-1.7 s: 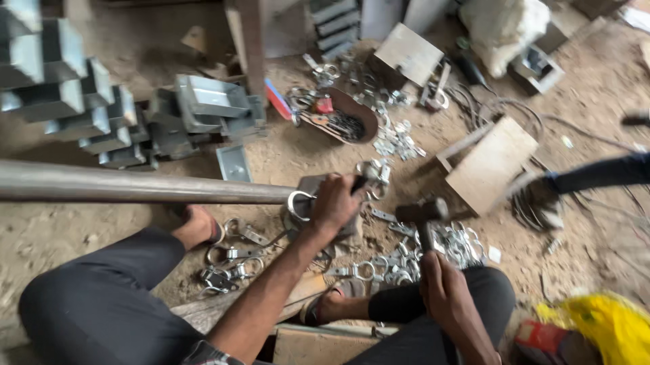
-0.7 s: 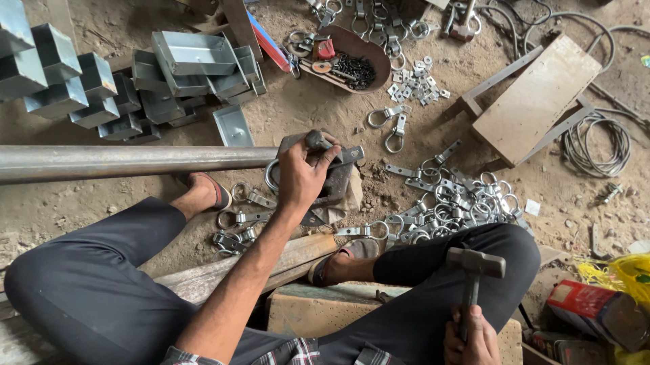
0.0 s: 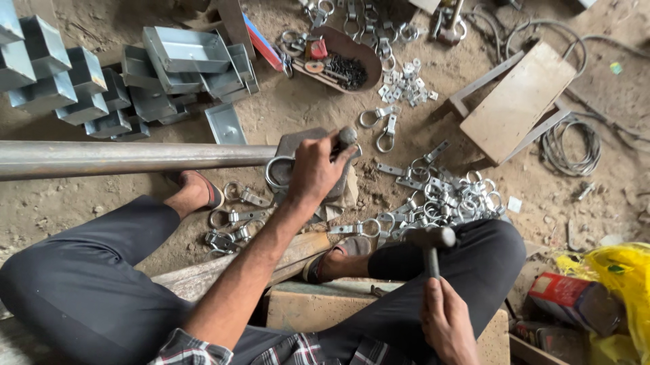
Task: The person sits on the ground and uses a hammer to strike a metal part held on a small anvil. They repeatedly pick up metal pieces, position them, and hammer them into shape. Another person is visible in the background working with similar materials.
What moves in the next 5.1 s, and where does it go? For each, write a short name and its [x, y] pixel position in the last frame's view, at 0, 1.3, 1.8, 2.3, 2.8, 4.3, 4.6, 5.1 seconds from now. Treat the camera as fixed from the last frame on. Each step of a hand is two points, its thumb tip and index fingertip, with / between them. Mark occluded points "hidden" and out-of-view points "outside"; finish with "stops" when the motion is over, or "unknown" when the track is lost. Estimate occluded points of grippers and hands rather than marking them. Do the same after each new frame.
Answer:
small sledge hammer: [432, 259] [455, 265] [450, 264] [410, 235] [381, 162] [462, 276] [460, 273] [451, 156]
dark steel punch: [342, 142] [310, 141] [322, 141] [343, 145] [347, 151] [316, 127] [322, 126] [332, 134]
silver metal strap with ring: [300, 167] [326, 153] [328, 154] [299, 167] [295, 177] [323, 151] [319, 153] [291, 173]
left hand: [353, 146]/[342, 139] [330, 142]/[326, 138] [340, 146]/[334, 142] [353, 152]/[341, 150] [352, 156]/[343, 153] [335, 131]/[325, 131] [339, 130]/[323, 135] [342, 137]/[332, 139]
right hand: [432, 278]/[421, 296] [463, 290]/[441, 299] [457, 284]/[437, 300] [412, 259]/[407, 270] [388, 197]/[392, 201] [468, 296]/[446, 315] [462, 300]/[452, 302] [441, 204]/[434, 211]

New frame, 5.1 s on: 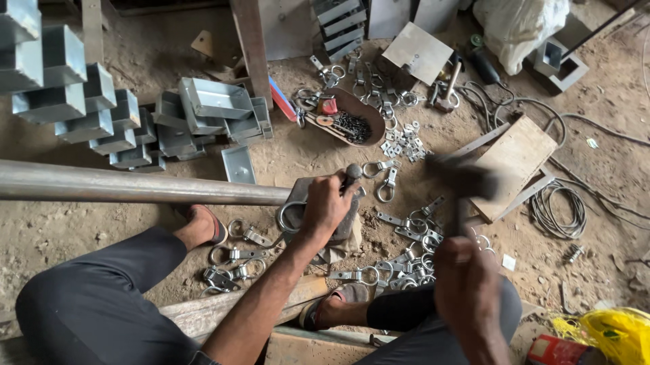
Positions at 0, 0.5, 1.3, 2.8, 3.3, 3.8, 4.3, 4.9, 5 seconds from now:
small sledge hammer: [459, 206] [419, 226] [470, 305] [438, 220] [450, 305] [455, 303] [456, 305] [491, 202] [640, 194]
dark steel punch: [349, 177] [345, 174] [333, 171] [350, 173] [335, 171] [326, 173] [336, 169] [349, 171] [340, 173]
silver metal strap with ring: [310, 211] [304, 206] [340, 190] [303, 206] [317, 197] [336, 189] [338, 189] [308, 200] [300, 200]
left hand: [359, 182]/[349, 182] [355, 178]/[345, 180] [352, 176]/[345, 174] [352, 179]/[345, 179] [350, 177]/[342, 177] [341, 175]/[337, 173] [351, 175]/[339, 176] stops
right hand: [451, 248]/[444, 254] [425, 258]/[420, 276] [476, 326]/[454, 340] [437, 251]/[427, 265] [452, 344]/[446, 337] [463, 329]/[442, 347] [462, 327]/[443, 347] [485, 250]/[462, 262] [526, 235]/[497, 228]

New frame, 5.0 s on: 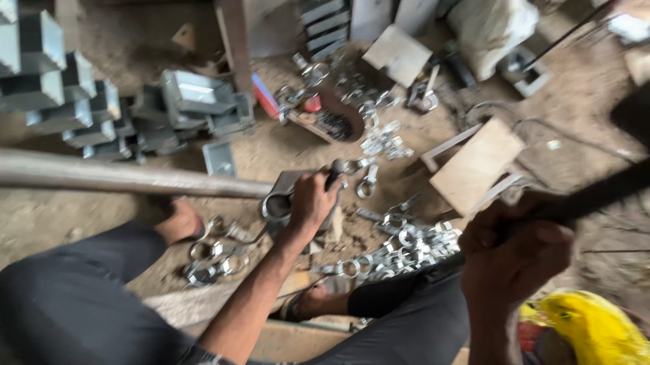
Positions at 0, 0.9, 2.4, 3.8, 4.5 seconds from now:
small sledge hammer: [604, 188] [446, 307] [443, 305] [406, 221] [447, 303]
dark steel punch: [333, 173] [310, 172] [345, 165] [343, 169] [315, 362]
silver metal strap with ring: [295, 200] [317, 191] [313, 189] [306, 198] [316, 191]
left hand: [345, 177]/[335, 180] [314, 172]/[316, 171] [343, 173]/[337, 163] [351, 175]/[344, 174] [295, 341]/[302, 347]
right hand: [508, 227]/[482, 221] [452, 337]/[447, 334] [451, 328]/[432, 351] [413, 258]/[408, 269] [447, 352]/[449, 335]

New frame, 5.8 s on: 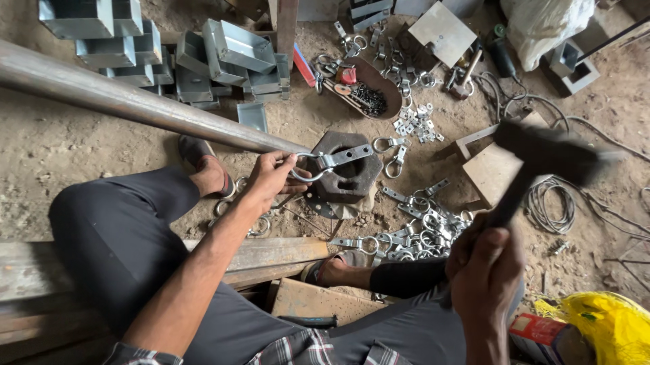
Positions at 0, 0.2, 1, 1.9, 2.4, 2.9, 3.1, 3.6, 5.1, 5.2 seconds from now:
small sledge hammer: [523, 182] [524, 166] [371, 166] [419, 168] [489, 148] [376, 166] [395, 155] [392, 161] [607, 202] [576, 178]
silver metal strap with ring: [330, 160] [329, 164] [329, 167] [337, 162] [341, 176] [340, 171] [340, 170] [339, 170] stops
left hand: [294, 156]/[302, 159] [294, 158]/[301, 161] [298, 163]/[305, 165] [311, 163]/[316, 166] [315, 193]/[315, 202] [316, 186]/[319, 193] [314, 187]/[318, 195] [315, 185]/[317, 192] [301, 159]/[311, 164] [301, 160]/[311, 165]
right hand: [493, 235]/[464, 244] [455, 195]/[432, 206] [378, 191]/[382, 204] [425, 199]/[412, 218] [484, 191]/[463, 206] [401, 191]/[403, 187] [404, 186]/[396, 201] [395, 184]/[395, 194] [580, 218]/[530, 211] [479, 195]/[459, 193]

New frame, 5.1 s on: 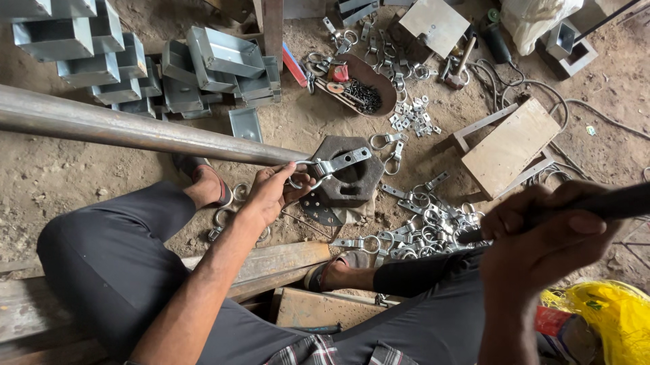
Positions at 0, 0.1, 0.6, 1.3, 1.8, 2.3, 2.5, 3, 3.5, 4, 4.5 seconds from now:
small sledge hammer: [614, 203] [580, 177] [453, 178] [403, 143] [389, 160] [419, 192] [425, 222] [485, 175] [398, 175] [415, 202] [556, 189]
silver metal strap with ring: [328, 167] [330, 168] [328, 167] [336, 174] [301, 160] [336, 153] [328, 190] [322, 191] [320, 188] [327, 201] [324, 195]
hexagonal iron anvil block: [345, 170] [345, 170] [345, 170] [353, 180] [334, 189] stops
left hand: [294, 165]/[305, 169] [294, 165]/[305, 170] [296, 161]/[303, 165] [299, 183]/[312, 191] [285, 178]/[293, 178] [298, 151]/[315, 155] [292, 181]/[301, 189] [284, 184]/[283, 202] [286, 181]/[286, 197] [314, 227]/[316, 224] [307, 224]/[300, 225]
right hand: [587, 221]/[534, 213] [479, 198]/[459, 195] [439, 201]/[433, 214] [375, 177]/[389, 168] [357, 189]/[374, 188] [400, 213]/[401, 225] [435, 242]/[414, 261] [460, 235]/[444, 237] [404, 216]/[395, 230] [424, 237]/[412, 253] [478, 221]/[457, 222]

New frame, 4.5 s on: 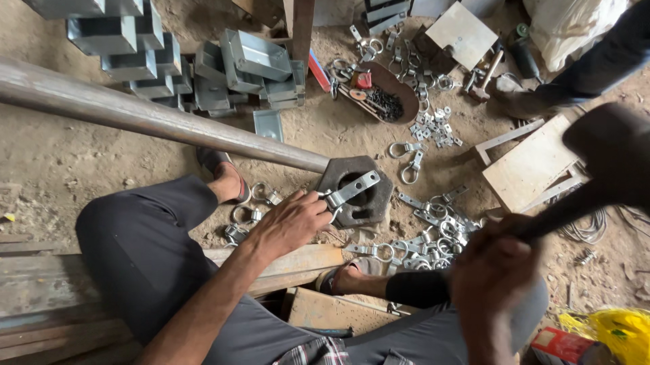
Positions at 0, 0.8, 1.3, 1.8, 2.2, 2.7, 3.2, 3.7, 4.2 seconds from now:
small sledge hammer: [579, 201] [417, 210] [406, 183] [348, 192] [370, 177] [368, 204] [382, 229] [374, 217] [349, 200]
silver metal strap with ring: [340, 196] [314, 190] [305, 192] [306, 195] [305, 189] [296, 184] [297, 192] [308, 201] [310, 199]
left hand: [321, 224]/[315, 224] [287, 184]/[301, 200] [279, 181]/[288, 200] [284, 183]/[293, 199] [280, 178]/[288, 195] [281, 176]/[289, 189] [267, 188]/[272, 198] [281, 195]/[286, 202] [282, 195]/[288, 203]
right hand: [496, 229]/[474, 229] [423, 245]/[412, 265] [406, 229]/[413, 221] [358, 224]/[362, 223] [378, 222]/[380, 207] [381, 247]/[383, 241] [393, 272]/[400, 263] [386, 258]/[387, 253] [361, 230]/[368, 229]

